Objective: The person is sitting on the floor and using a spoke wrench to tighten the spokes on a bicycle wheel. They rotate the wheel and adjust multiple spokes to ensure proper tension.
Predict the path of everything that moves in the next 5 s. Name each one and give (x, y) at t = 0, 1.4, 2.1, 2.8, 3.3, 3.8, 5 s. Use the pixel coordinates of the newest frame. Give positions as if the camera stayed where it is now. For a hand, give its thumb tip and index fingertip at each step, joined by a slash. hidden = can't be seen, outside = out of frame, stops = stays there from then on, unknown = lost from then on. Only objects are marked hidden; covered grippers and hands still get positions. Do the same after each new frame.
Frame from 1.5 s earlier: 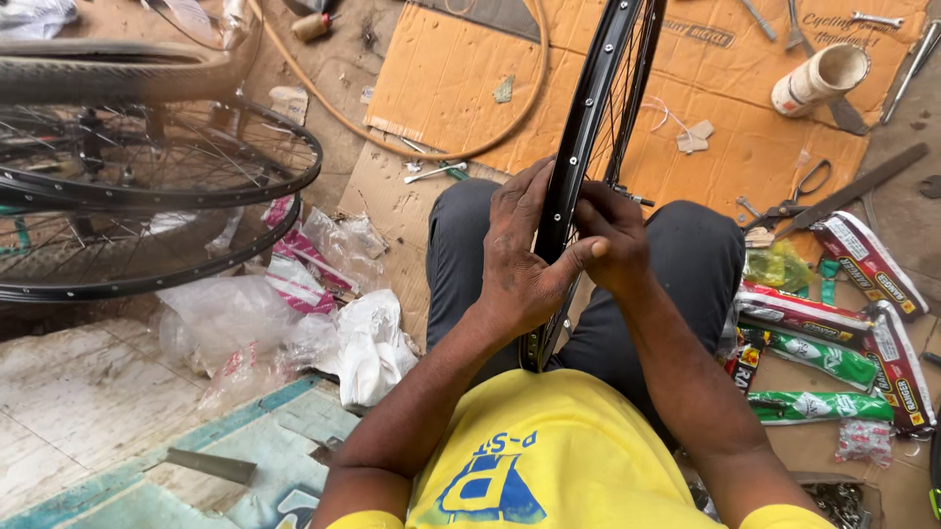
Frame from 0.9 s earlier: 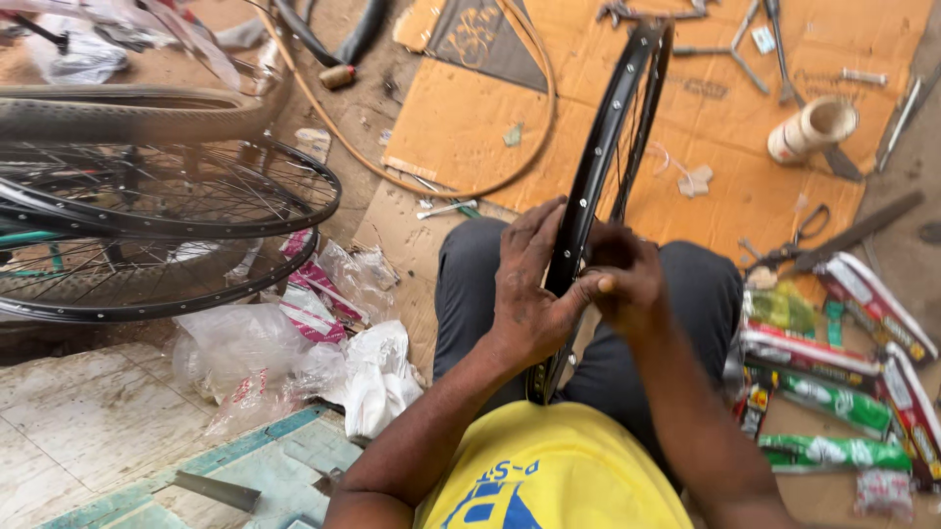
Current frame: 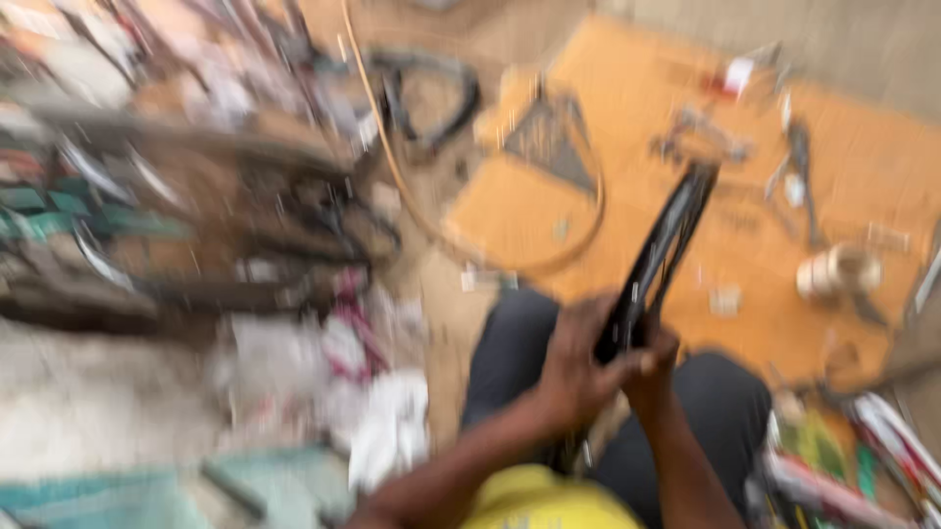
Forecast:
black spoked bicycle wheel: (635, 309) (634, 299) (648, 294) (643, 307) (639, 292) (641, 322) (629, 344)
left hand: (653, 369)/(620, 300) (631, 394)/(596, 321) (642, 371)/(610, 298) (641, 363)/(608, 295) (642, 367)/(611, 293) (639, 365)/(614, 309) (621, 378)/(596, 320)
right hand: (605, 341)/(617, 327) (630, 341)/(632, 321) (596, 336)/(612, 316) (595, 347)/(592, 319) (599, 330)/(617, 323) (623, 364)/(598, 327) (581, 368)/(579, 348)

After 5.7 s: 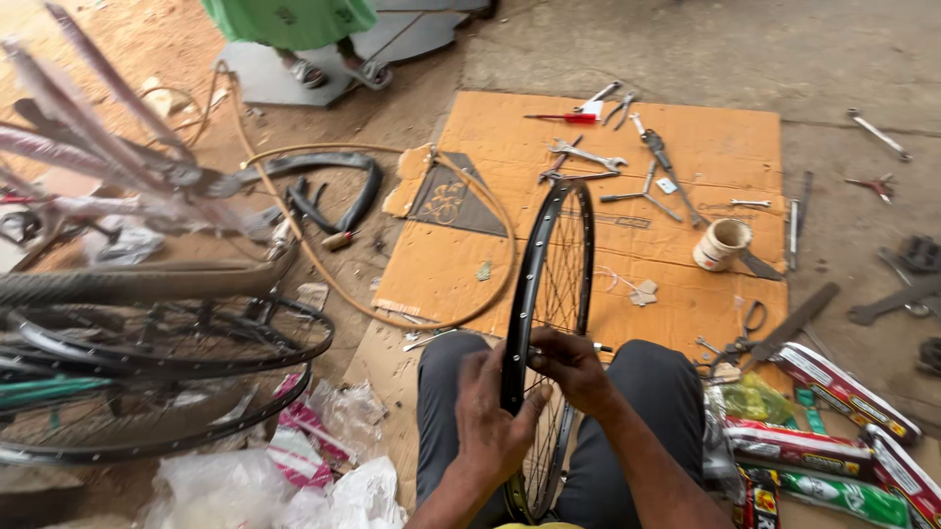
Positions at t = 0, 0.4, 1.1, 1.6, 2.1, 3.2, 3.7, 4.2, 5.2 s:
black spoked bicycle wheel: (550, 345) (561, 344) (570, 349) (569, 356) (553, 313) (546, 291) (543, 295) (551, 311) (554, 306)
left hand: (548, 388)/(508, 334) (525, 354)/(521, 338) (499, 361)/(521, 362) (509, 353)/(526, 374) (519, 330)/(539, 351) (557, 349)/(509, 297) (551, 353)/(501, 303) (550, 355)/(507, 307) (565, 350)/(524, 300)
right hand: (533, 359)/(522, 343) (542, 363)/(534, 348) (536, 369)/(530, 351) (538, 374)/(536, 356) (547, 351)/(539, 336) (543, 345)/(543, 328) (539, 349)/(529, 323) (518, 348)/(520, 333) (555, 338)/(552, 320)

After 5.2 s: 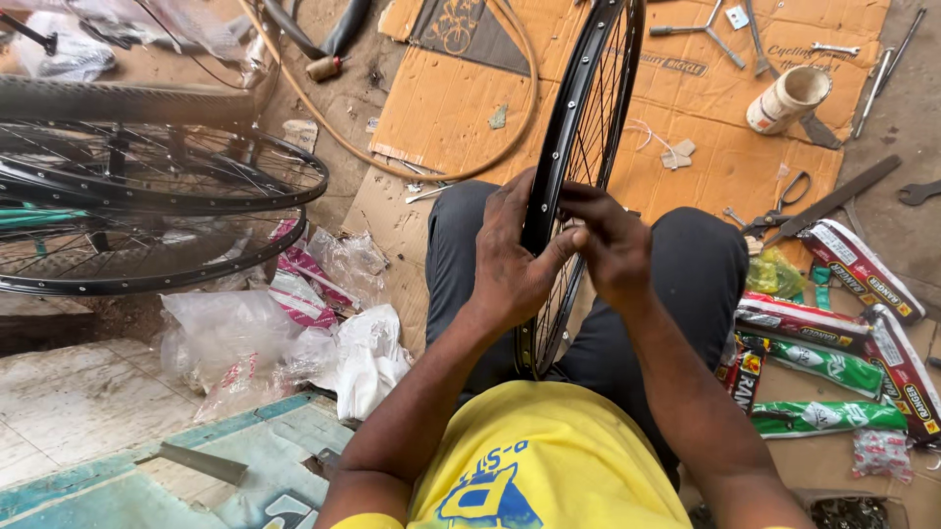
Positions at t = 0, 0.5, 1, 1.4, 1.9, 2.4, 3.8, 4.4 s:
black spoked bicycle wheel: (579, 176) (569, 156) (580, 156) (576, 173) (580, 181) (574, 165) (579, 186) (571, 177)
left hand: (586, 234)/(540, 165) (589, 234)/(542, 163) (595, 236)/(549, 162) (587, 233)/(553, 166) (589, 252)/(541, 173) (597, 255)/(555, 171) (584, 258)/(543, 183) (592, 261)/(548, 180)
right hand: (573, 215)/(570, 192) (570, 231)/(555, 196) (556, 204)/(568, 185) (589, 221)/(594, 203) (567, 211)/(558, 196) (569, 236)/(568, 207) (570, 223)/(556, 215) (556, 239)/(569, 211)

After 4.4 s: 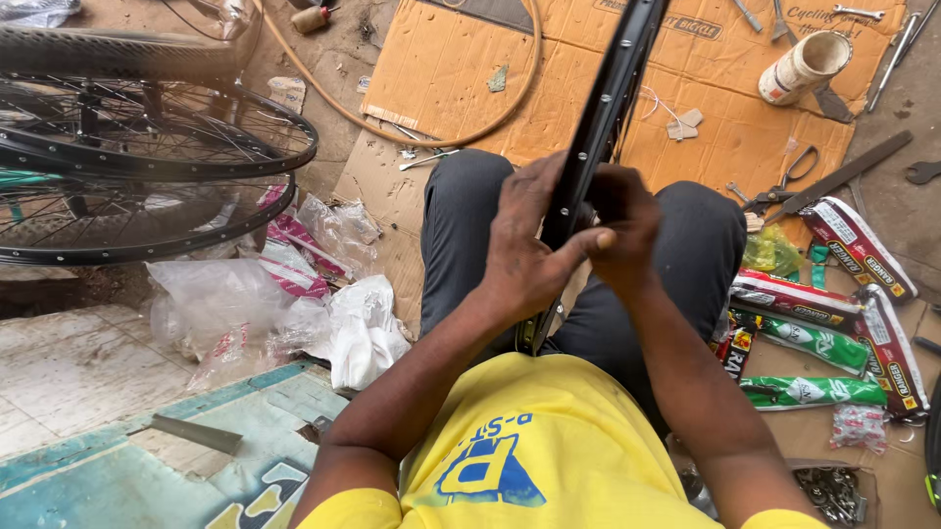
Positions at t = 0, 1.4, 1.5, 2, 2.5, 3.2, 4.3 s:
left hand: (609, 242)/(566, 157) (593, 263)/(550, 187) (594, 257)/(546, 179) (603, 229)/(553, 145) (597, 228)/(554, 149) (597, 234)/(557, 158) (600, 230)/(556, 150)
right hand: (569, 220)/(583, 191) (581, 207)/(584, 186) (578, 209)/(575, 187) (568, 227)/(570, 189) (567, 228)/(573, 207) (575, 230)/(550, 195) (590, 228)/(549, 192)

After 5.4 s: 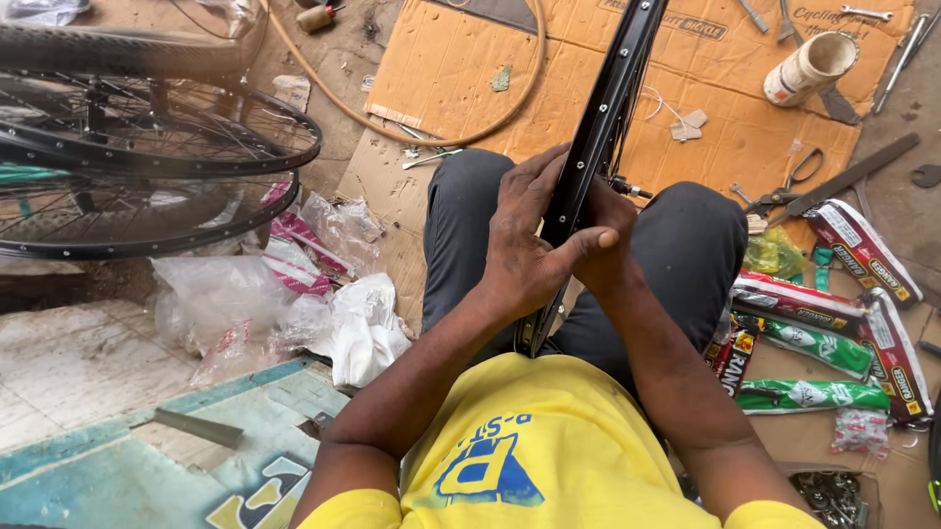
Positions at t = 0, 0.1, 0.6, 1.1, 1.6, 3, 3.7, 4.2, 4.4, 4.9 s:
black spoked bicycle wheel: (593, 154) (593, 157) (595, 158) (598, 156) (607, 156) (647, 188) (571, 210) (557, 210) (566, 202) (584, 195)
left hand: (612, 239)/(569, 152) (613, 242)/(571, 152) (611, 247)/(577, 162) (598, 246)/(552, 162) (619, 258)/(584, 162) (606, 268)/(577, 183) (582, 260)/(563, 189) (574, 248)/(550, 183) (580, 245)/(551, 180) (593, 240)/(559, 162)
right hand: (556, 208)/(570, 189) (550, 224)/(558, 208) (563, 219)/(572, 191) (575, 210)/(565, 186) (601, 205)/(585, 181) (615, 206)/(612, 183) (574, 236)/(574, 198) (555, 222)/(560, 198) (566, 235)/(563, 213) (565, 233)/(548, 195)

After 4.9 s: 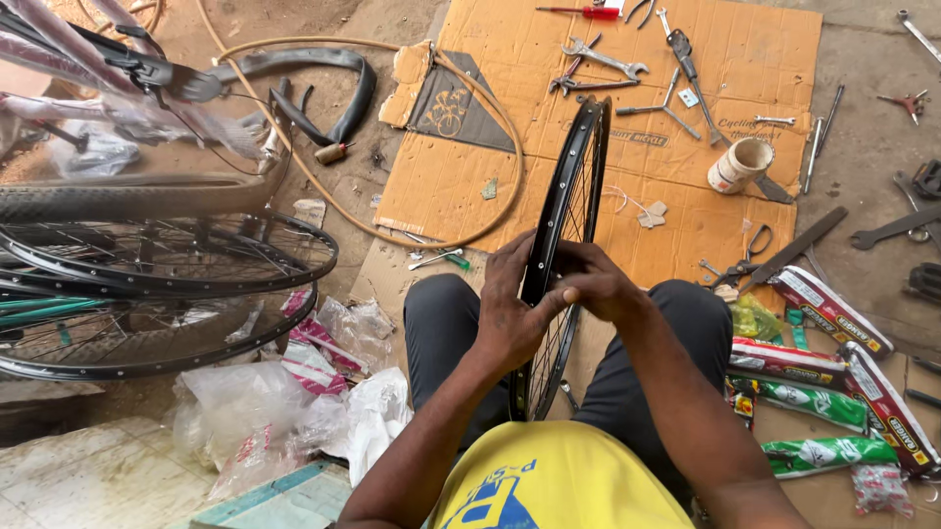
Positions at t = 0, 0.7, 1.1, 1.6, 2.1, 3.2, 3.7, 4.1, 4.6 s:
black spoked bicycle wheel: (562, 257) (556, 250) (557, 242) (560, 249) (561, 242) (554, 226) (559, 233) (563, 230) (563, 240)
small metal spoke wrench: hidden hidden (559, 252) hidden hidden (560, 229) (560, 245) (561, 259) (552, 260)
left hand: (575, 293)/(538, 232) (558, 317)/(524, 252) (565, 293)/(532, 236) (575, 292)/(535, 224) (572, 290)/(533, 227) (564, 289)/(525, 229) (576, 287)/(538, 222) stops
right hand: (552, 291)/(533, 260) (525, 301)/(524, 289) (559, 272)/(564, 262) (550, 269)/(539, 252) (522, 285)/(518, 251) (561, 247)/(569, 235) (555, 253)/(535, 236) (560, 257)/(560, 242) (562, 285)/(556, 254)

